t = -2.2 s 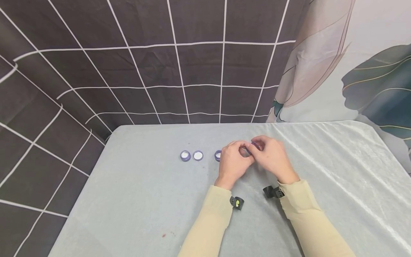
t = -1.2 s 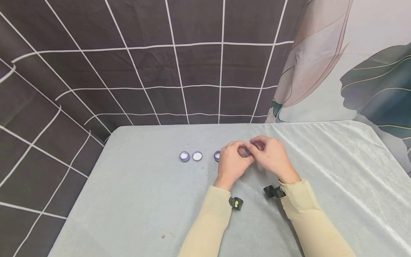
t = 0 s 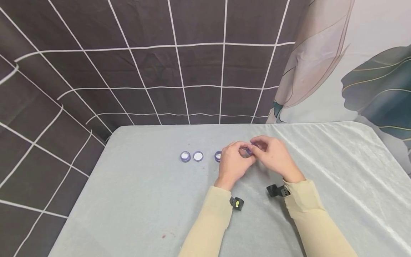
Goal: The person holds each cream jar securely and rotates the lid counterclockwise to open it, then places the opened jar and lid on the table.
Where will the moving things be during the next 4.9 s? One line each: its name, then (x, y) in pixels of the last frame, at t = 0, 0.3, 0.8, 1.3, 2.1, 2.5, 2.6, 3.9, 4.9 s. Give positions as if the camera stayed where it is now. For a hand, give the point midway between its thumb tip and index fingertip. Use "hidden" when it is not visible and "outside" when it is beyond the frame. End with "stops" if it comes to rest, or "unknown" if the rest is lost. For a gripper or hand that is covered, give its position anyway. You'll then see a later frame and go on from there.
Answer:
purple jar lid with white liner: (253, 148) (252, 148) (252, 148) (253, 148) (253, 148) (254, 148) (253, 148) (259, 144) (262, 143)
right hand: (254, 144) (253, 144) (255, 145) (254, 146) (254, 147) (255, 147) (255, 147) (259, 144) (263, 143)

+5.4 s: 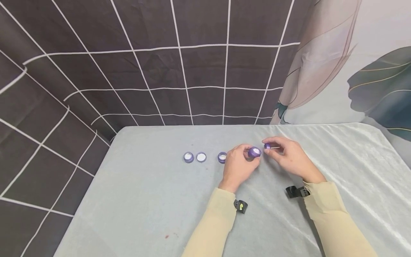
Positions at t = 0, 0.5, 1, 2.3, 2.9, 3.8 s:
purple jar lid with white liner: (267, 147) (268, 151) (267, 155) stops
right hand: (267, 147) (269, 150) (270, 155) stops

